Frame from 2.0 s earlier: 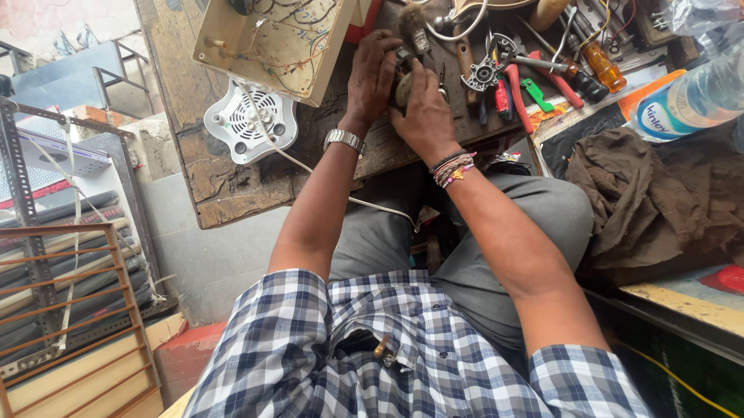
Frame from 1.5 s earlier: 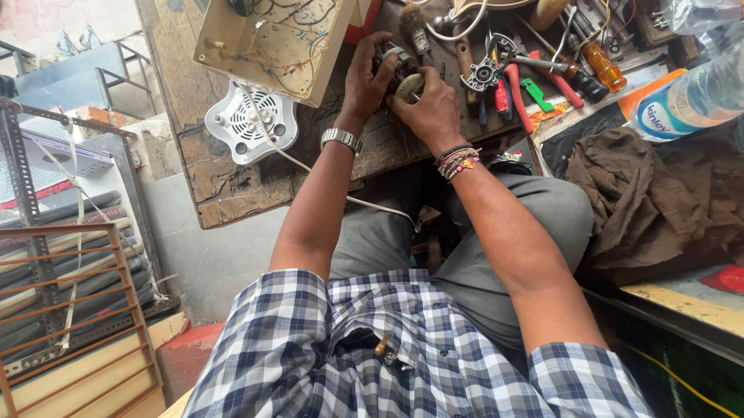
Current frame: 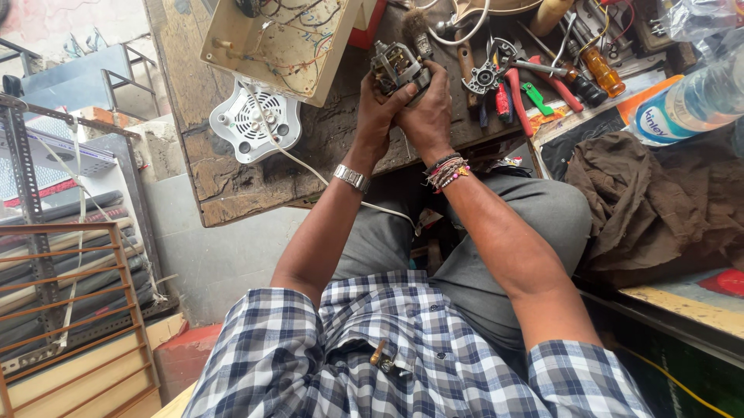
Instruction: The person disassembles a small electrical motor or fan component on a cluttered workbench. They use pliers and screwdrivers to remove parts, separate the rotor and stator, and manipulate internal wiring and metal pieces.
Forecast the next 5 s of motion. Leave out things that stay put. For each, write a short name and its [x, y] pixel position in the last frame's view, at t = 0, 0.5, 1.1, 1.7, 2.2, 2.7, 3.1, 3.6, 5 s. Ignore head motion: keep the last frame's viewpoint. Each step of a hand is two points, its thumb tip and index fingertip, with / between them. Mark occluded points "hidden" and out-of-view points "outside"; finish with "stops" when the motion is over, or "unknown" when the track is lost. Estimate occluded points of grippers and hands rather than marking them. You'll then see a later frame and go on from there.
ring-shaped motor stator with coils: [403, 78] [397, 86] [403, 77] [409, 70] [400, 89] [401, 87] [404, 89] [416, 103] [370, 106]
motor rotor with shaft and cream fan: hidden hidden [412, 94] [421, 88] hidden hidden hidden [414, 107] [380, 95]
metal motor bracket with yellow brush holder: [393, 63] [388, 68] [383, 63] [390, 55] [406, 74] [408, 72] [411, 70] [424, 74] [422, 69]
left hand: [410, 89]/[387, 63] [403, 92]/[380, 58] [393, 75]/[392, 65] [390, 59]/[409, 59] [428, 108]/[384, 56] [429, 103]/[384, 50] [431, 103]/[382, 48] [444, 125]/[390, 60] [377, 128]/[364, 75]
right hand: [384, 97]/[430, 60] [393, 115]/[423, 63] [391, 115]/[430, 56] [400, 103]/[436, 47] [436, 98]/[442, 66] [423, 90]/[428, 60] [432, 68]/[430, 58] [416, 88]/[441, 65] [430, 88]/[448, 60]

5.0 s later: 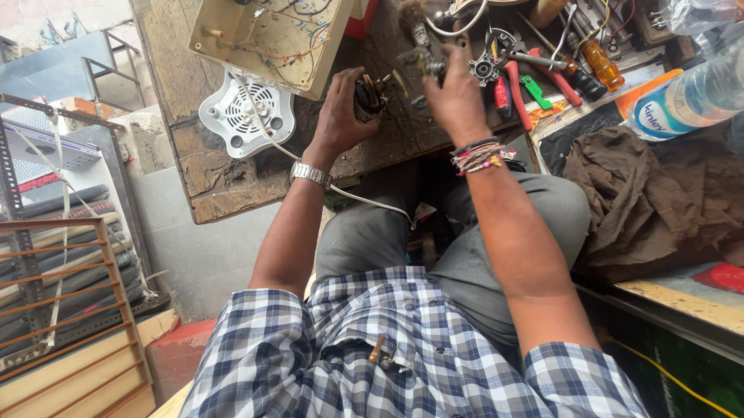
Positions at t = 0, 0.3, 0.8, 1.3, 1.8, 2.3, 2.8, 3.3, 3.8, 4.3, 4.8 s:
ring-shaped motor stator with coils: [367, 99] [364, 103] [364, 102] [363, 102] [363, 101] [363, 101] [359, 96] [388, 81] [394, 79] [416, 50] [418, 43]
motor rotor with shaft and cream fan: [378, 88] [376, 93] [376, 93] [375, 93] [375, 93] [376, 91] [366, 81] [387, 60] [393, 53] [405, 85] [353, 102]
metal motor bracket with yellow brush holder: [421, 62] [407, 75] [414, 64] stops
left hand: [374, 122]/[362, 67] [372, 128]/[360, 75] [372, 127]/[361, 76] [372, 127]/[362, 77] [372, 128]/[366, 71] [373, 126]/[362, 77] [375, 115]/[349, 73] [391, 89]/[379, 56] [392, 95]/[369, 35] [411, 109]/[372, 43] [367, 123]/[326, 75]
right hand: [428, 80]/[447, 52] [417, 92]/[428, 68] [388, 87]/[392, 77] [386, 87]/[395, 83] [389, 85]/[394, 80] [391, 85]/[393, 78] [410, 87]/[416, 78] [401, 103]/[422, 65] [402, 86]/[402, 65] [424, 62]/[428, 39] [417, 62]/[438, 28]

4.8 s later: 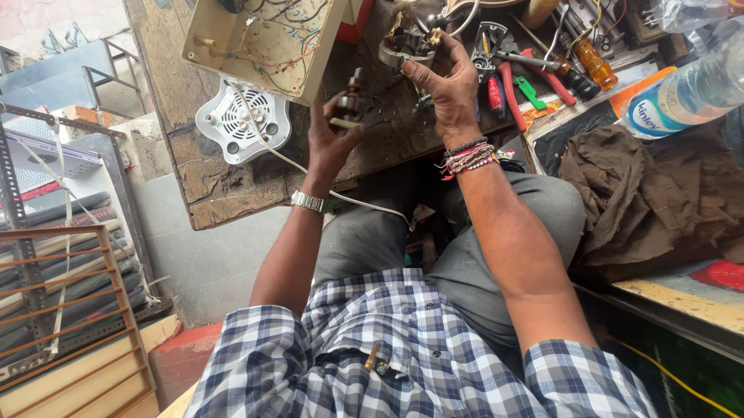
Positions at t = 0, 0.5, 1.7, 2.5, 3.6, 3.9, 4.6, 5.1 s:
ring-shaped motor stator with coils: [407, 49] [405, 52] [380, 137] [387, 145] stops
motor rotor with shaft and cream fan: [348, 107] [332, 107] [323, 102] stops
metal motor bracket with yellow brush holder: [423, 99] [423, 99] [423, 99] [423, 99] [432, 56] stops
left hand: [361, 127]/[320, 81] [347, 121]/[319, 78] [390, 164]/[361, 116] [380, 114]/[363, 81] [431, 93]/[405, 22] [424, 84]/[391, 6] [415, 62]/[409, 8] [405, 43]/[401, 1]
right hand: [408, 67]/[429, 32] [406, 70]/[428, 33] [458, 62]/[478, 36] [456, 81]/[463, 66] [430, 71]/[436, 50] [441, 62]/[432, 44] [439, 63]/[425, 48] [405, 111]/[422, 45]

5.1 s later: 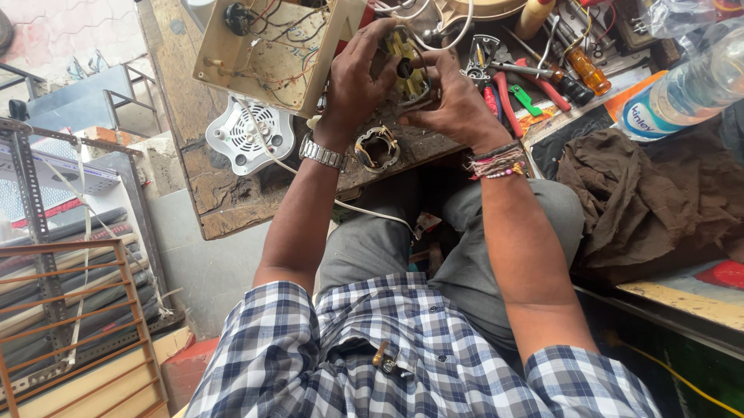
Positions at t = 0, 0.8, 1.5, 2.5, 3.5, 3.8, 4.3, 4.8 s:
metal motor bracket with yellow brush holder: [407, 70] [418, 75] [419, 71] [397, 81] [418, 84] [415, 89] stops
left hand: [398, 57]/[391, 19] [409, 64]/[409, 22] [402, 60]/[392, 5] [384, 108]/[381, 97] [410, 89]/[426, 82] [410, 94]/[425, 83] [409, 99]/[426, 85] [415, 101]/[431, 94]
right hand: [399, 121]/[414, 59] [414, 112]/[425, 78] [416, 109]/[422, 78] [406, 115]/[410, 90] [435, 87]/[431, 45] [427, 94]/[434, 44] [419, 104]/[414, 53] [420, 104]/[409, 99]

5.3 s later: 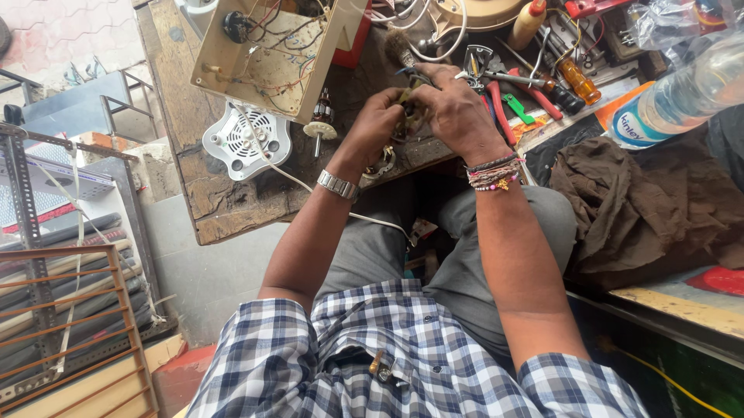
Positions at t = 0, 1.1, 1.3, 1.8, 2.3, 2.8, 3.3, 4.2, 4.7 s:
metal motor bracket with yellow brush holder: [410, 101] [412, 88] [412, 88] [414, 80] [413, 81] [414, 84] [412, 84] [415, 82] [402, 83]
left hand: [404, 110]/[421, 98] [401, 104]/[412, 81] [406, 98]/[413, 71] [411, 92]/[413, 63] [407, 90]/[413, 68] [407, 97]/[409, 74] [408, 87]/[408, 73] [415, 111]/[409, 79] [397, 90]/[399, 70]
right hand: [425, 104]/[413, 93] [406, 93]/[432, 39] [408, 86]/[423, 48] [419, 88]/[426, 84] [416, 86]/[405, 72] [410, 82]/[436, 46] [415, 77]/[426, 44] [415, 77]/[425, 45] [406, 90]/[412, 62]

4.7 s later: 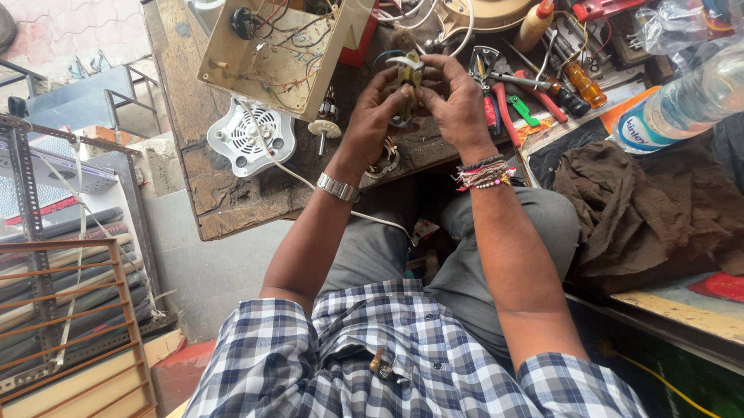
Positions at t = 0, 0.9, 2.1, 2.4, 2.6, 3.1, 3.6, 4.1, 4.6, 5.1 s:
left hand: [403, 89]/[406, 70] [408, 100]/[412, 87] [399, 87]/[421, 87] [396, 75]/[421, 79] [397, 75]/[422, 78] [393, 80]/[414, 77] [394, 78]/[410, 68] [392, 75]/[407, 68] [401, 76]/[419, 75] [420, 86]/[431, 86]
right hand: [412, 89]/[419, 62] [431, 81]/[425, 71] [436, 77]/[435, 62] [434, 77]/[435, 68] [433, 83]/[434, 73] [423, 99]/[418, 83] [420, 105]/[413, 86] [413, 106]/[407, 90] [432, 85]/[432, 72] [449, 78]/[447, 71]

